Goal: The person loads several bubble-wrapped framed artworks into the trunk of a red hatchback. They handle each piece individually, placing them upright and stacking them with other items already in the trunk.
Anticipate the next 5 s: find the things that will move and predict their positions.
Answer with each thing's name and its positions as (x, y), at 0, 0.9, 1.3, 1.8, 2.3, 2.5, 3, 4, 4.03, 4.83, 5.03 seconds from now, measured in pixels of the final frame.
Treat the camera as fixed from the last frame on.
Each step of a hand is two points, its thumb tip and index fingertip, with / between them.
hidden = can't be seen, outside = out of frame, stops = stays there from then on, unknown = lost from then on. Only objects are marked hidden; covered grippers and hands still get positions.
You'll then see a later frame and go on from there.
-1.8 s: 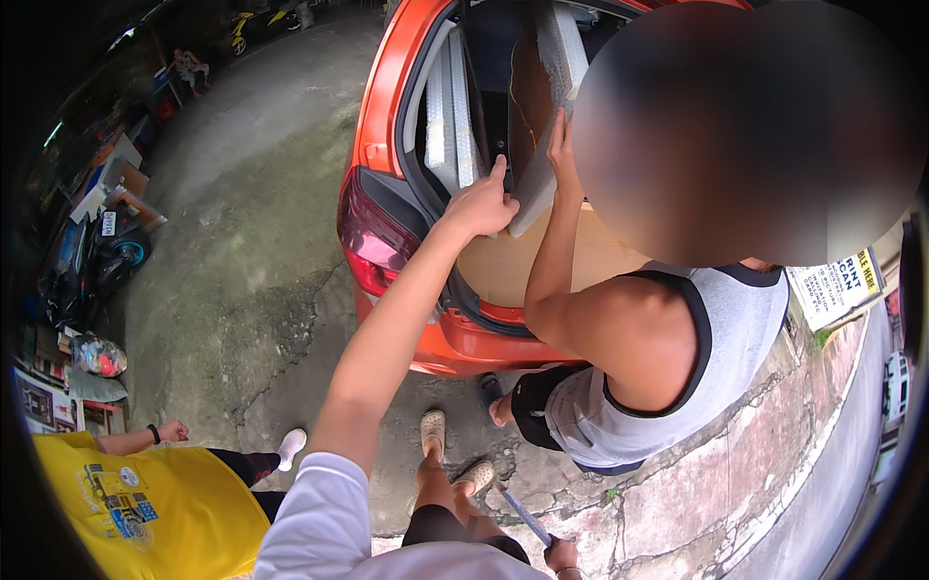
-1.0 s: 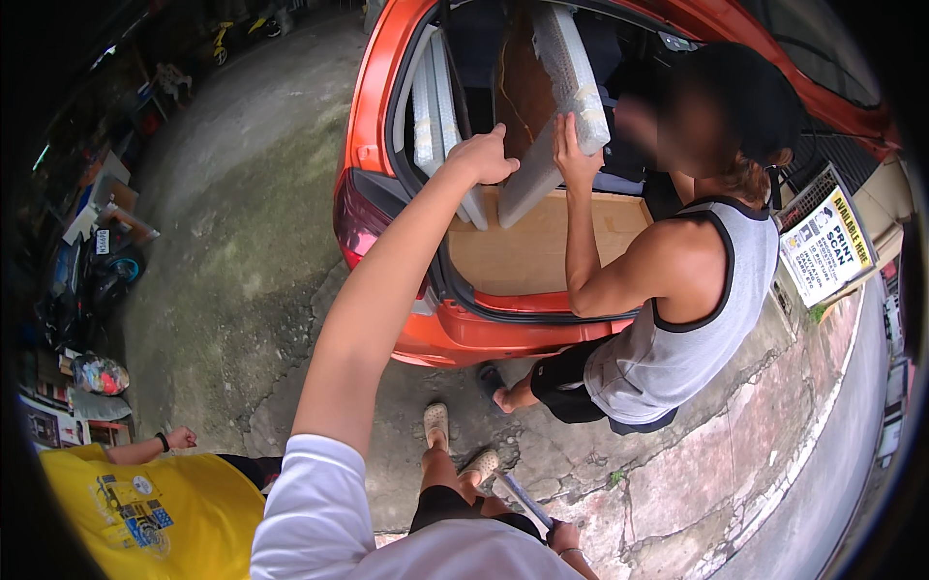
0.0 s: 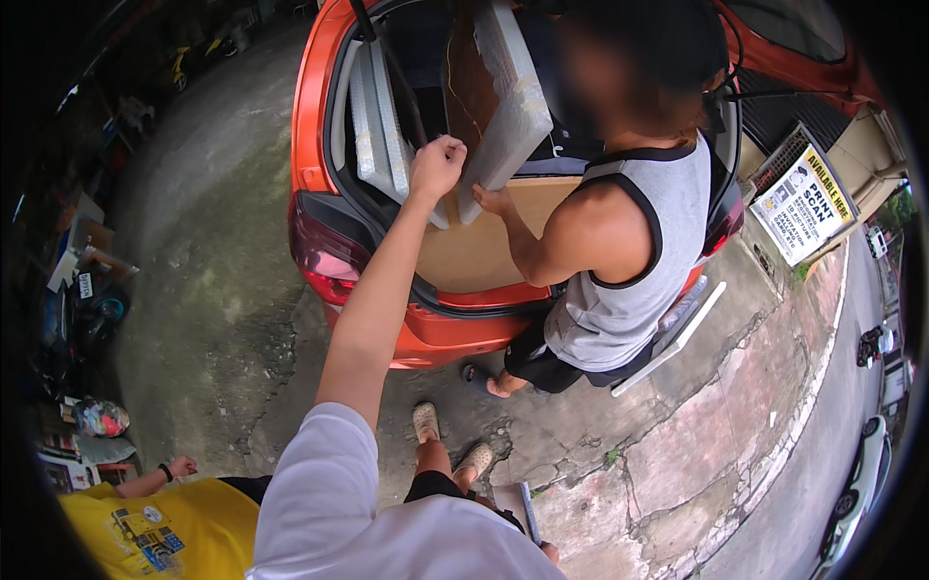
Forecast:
small dark-framed sketch in bubble wrap: (517, 509) (527, 487) (510, 507) (511, 528) (513, 535) (510, 535) (510, 531) (452, 553) (451, 554) (481, 425) (521, 385)
left hand: (462, 150)/(459, 148) (400, 468)/(397, 463) (385, 502)/(384, 502) (382, 507)/(381, 507) (385, 506)/(385, 505) (383, 506)/(382, 506) (383, 508)/(382, 506) (399, 524)/(406, 511) (395, 523)/(401, 513) (414, 488)/(400, 472) (483, 443)/(471, 436)
right hand: (536, 544)/(539, 542) (550, 520)/(547, 509) (537, 538)/(533, 531) (531, 561)/(530, 554) (533, 568)/(531, 559) (532, 567)/(531, 558) (533, 564)/(533, 558) (480, 579)/(470, 563) (476, 578)/(466, 562) (620, 412)/(625, 402) (606, 404)/(591, 403)

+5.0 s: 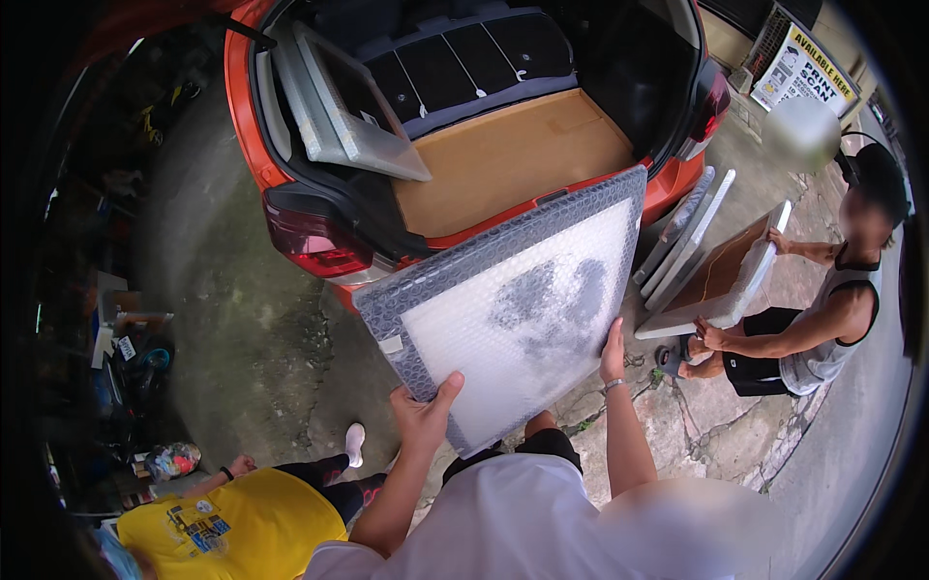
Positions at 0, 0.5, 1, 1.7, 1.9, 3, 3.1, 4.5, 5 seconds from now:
small dark-framed sketch in bubble wrap: (508, 312) (531, 271) (525, 218) (660, 276) (658, 286) (492, 372) (478, 374) (329, 301) (348, 284)
left hand: (454, 374)/(447, 370) (458, 327)/(437, 310) (425, 294)/(389, 278) (565, 351)/(569, 330) (553, 362)/(557, 343) (511, 427)/(505, 432) (513, 444)/(512, 444) (427, 484)/(439, 484) (410, 480)/(424, 483)
right hand: (616, 318)/(604, 319) (624, 298)/(607, 305) (615, 267)/(604, 277) (679, 307)/(671, 295) (668, 320)/(654, 308) (529, 334)/(529, 322) (515, 337)/(518, 325) (344, 290)/(353, 283) (360, 272)/(370, 269)

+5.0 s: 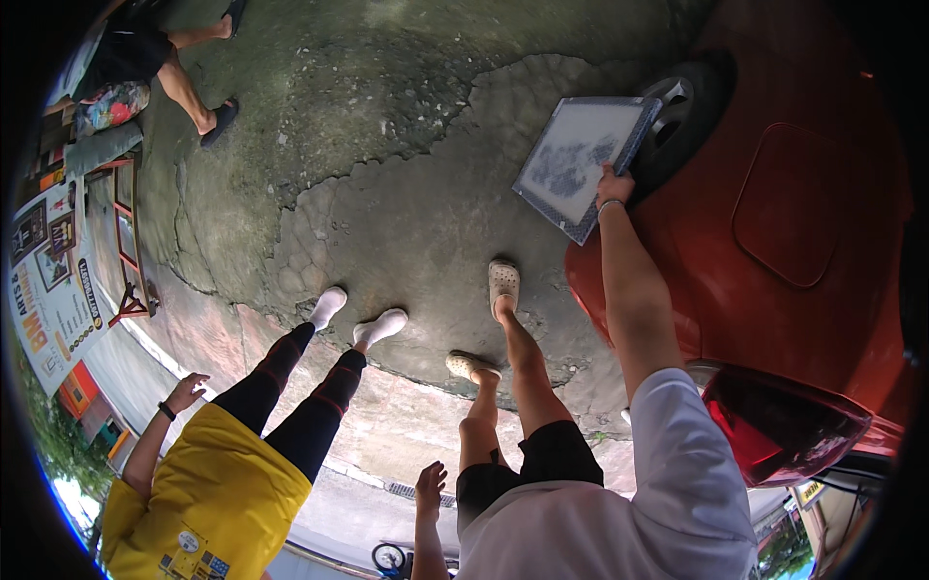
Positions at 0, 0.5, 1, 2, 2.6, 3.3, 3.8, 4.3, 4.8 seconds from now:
small dark-framed sketch in bubble wrap: (584, 162) (584, 161) (591, 194) stops
water lily painting in bubble wrap: hidden hidden hidden (869, 272) (886, 269) (853, 255) (841, 370) (793, 448) (752, 447)
left hand: (436, 467)/(439, 462) (429, 463)/(432, 456) (413, 430)/(415, 420) (845, 384)/(868, 368) (858, 373)/(878, 355) (805, 321)/(796, 315) (776, 350)/(776, 339) (760, 475)/(757, 453) (604, 530)/(608, 500)
right hand: (603, 159)/(611, 165) (590, 161)/(632, 167) (492, 328)/(496, 305) (760, 418)/(763, 406) (900, 352)/(891, 310) (894, 319)/(898, 304) (846, 454)/(852, 441) (777, 507)/(774, 490) (757, 495)/(760, 475)

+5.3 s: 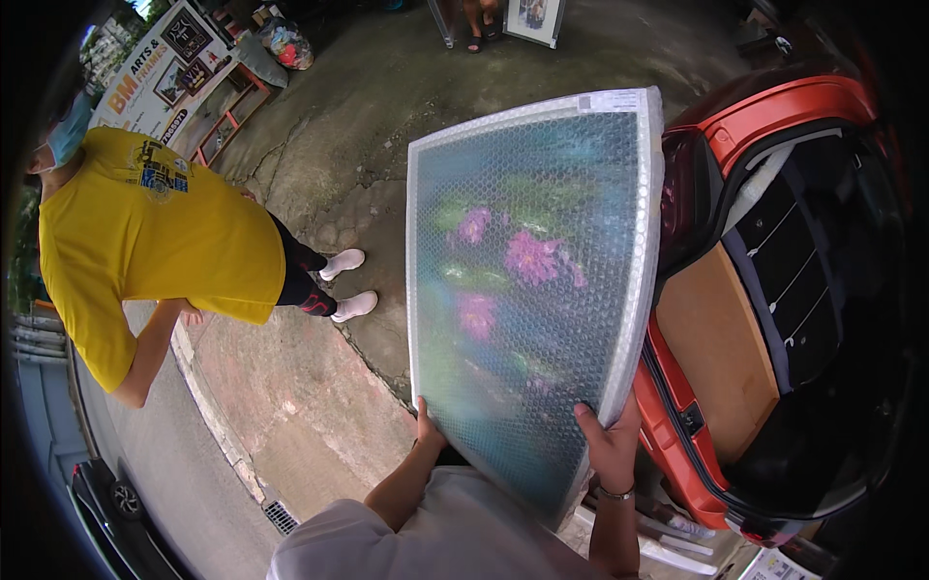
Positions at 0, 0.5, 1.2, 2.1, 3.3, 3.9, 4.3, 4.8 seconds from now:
water lily painting in bubble wrap: (525, 290) (482, 207) (558, 179) (563, 191) (593, 197) stops
white-framed green landscape painting in bubble wrap: (758, 186) (758, 186) (758, 186) (758, 186) (758, 186) (742, 192) (777, 215) (787, 227)
left hand: (419, 397)/(443, 396) (393, 325)/(406, 337) (371, 332)/(375, 347) (364, 334)/(368, 347) (396, 346)/(397, 350) (544, 341)/(539, 337) (642, 351)/(642, 349) (741, 266)/(740, 273)
right hand: (582, 407)/(604, 379) (508, 213)/(521, 209) (567, 188)/(582, 192) (569, 197)/(588, 207) (634, 334)/(630, 338) (760, 138)/(779, 135) (810, 177)/(812, 182) (828, 214)/(830, 212)

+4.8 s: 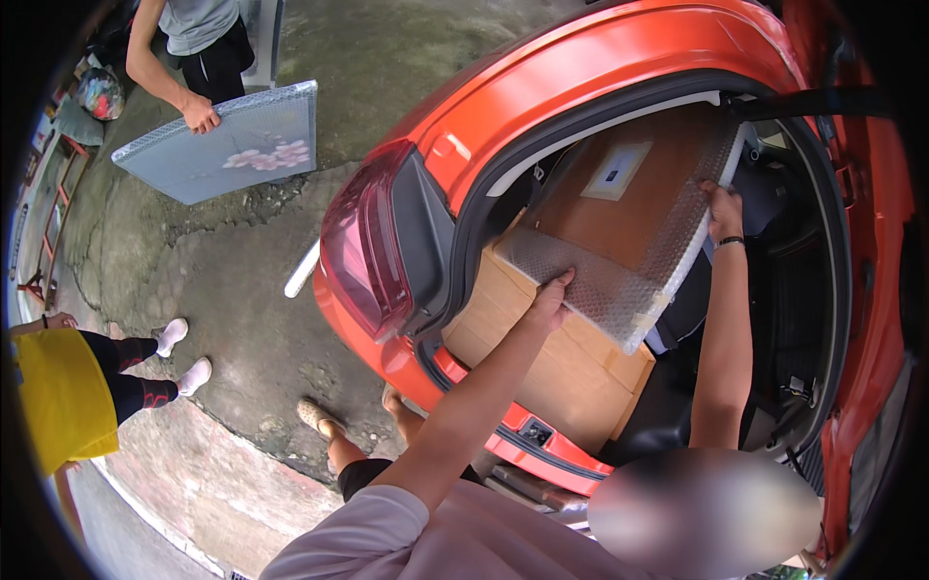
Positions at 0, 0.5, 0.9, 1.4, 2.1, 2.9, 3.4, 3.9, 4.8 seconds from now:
white-framed green landscape painting in bubble wrap: (631, 217) (630, 300) (628, 367) (609, 437) (576, 572) outside outside (296, 491) (305, 396)
left hand: (567, 268)/(571, 272) (528, 328)/(529, 323) (509, 353)/(511, 346) (482, 386)/(491, 378) (462, 515)/(471, 508) outside (334, 570)/(335, 562) (235, 486)/(238, 477) (306, 403)/(297, 397)
right hand: (703, 184)/(705, 178) (716, 327)/(721, 315) (691, 427)/(700, 414) (644, 518)/(658, 509) outside outside outside (389, 553)/(383, 547) (401, 415)/(394, 418)

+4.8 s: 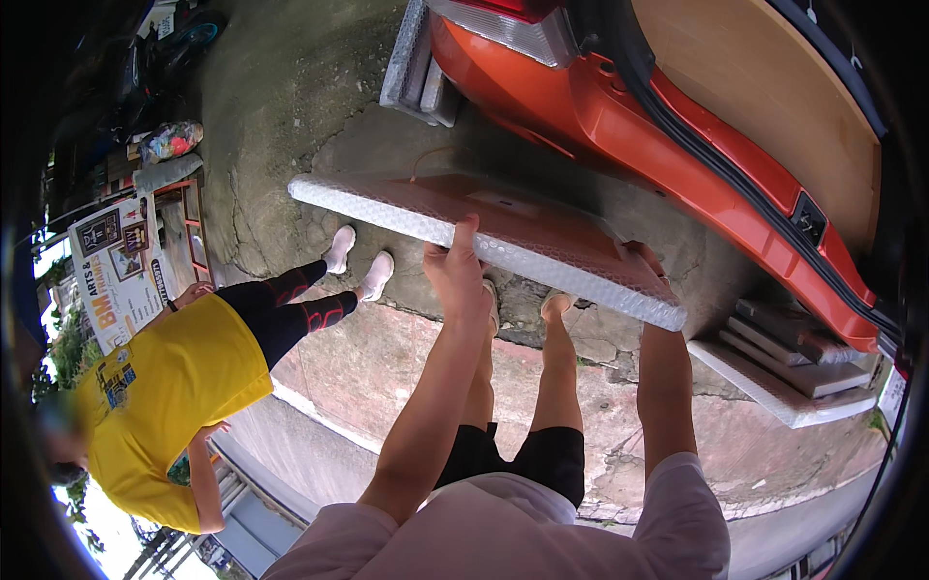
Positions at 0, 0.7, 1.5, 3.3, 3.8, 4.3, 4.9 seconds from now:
white-framed green landscape painting in bubble wrap: (493, 239) (475, 177) (483, 147) (492, 137) stops
left hand: (472, 216)/(459, 216) (431, 122)/(424, 138) (446, 84)/(439, 111) (400, 408)/(410, 412) (396, 377)/(400, 381) (411, 319)/(410, 320) (634, 405)/(624, 395)
right hand: (627, 239)/(619, 246) (614, 201)/(604, 207) (622, 217)/(616, 224) unknown

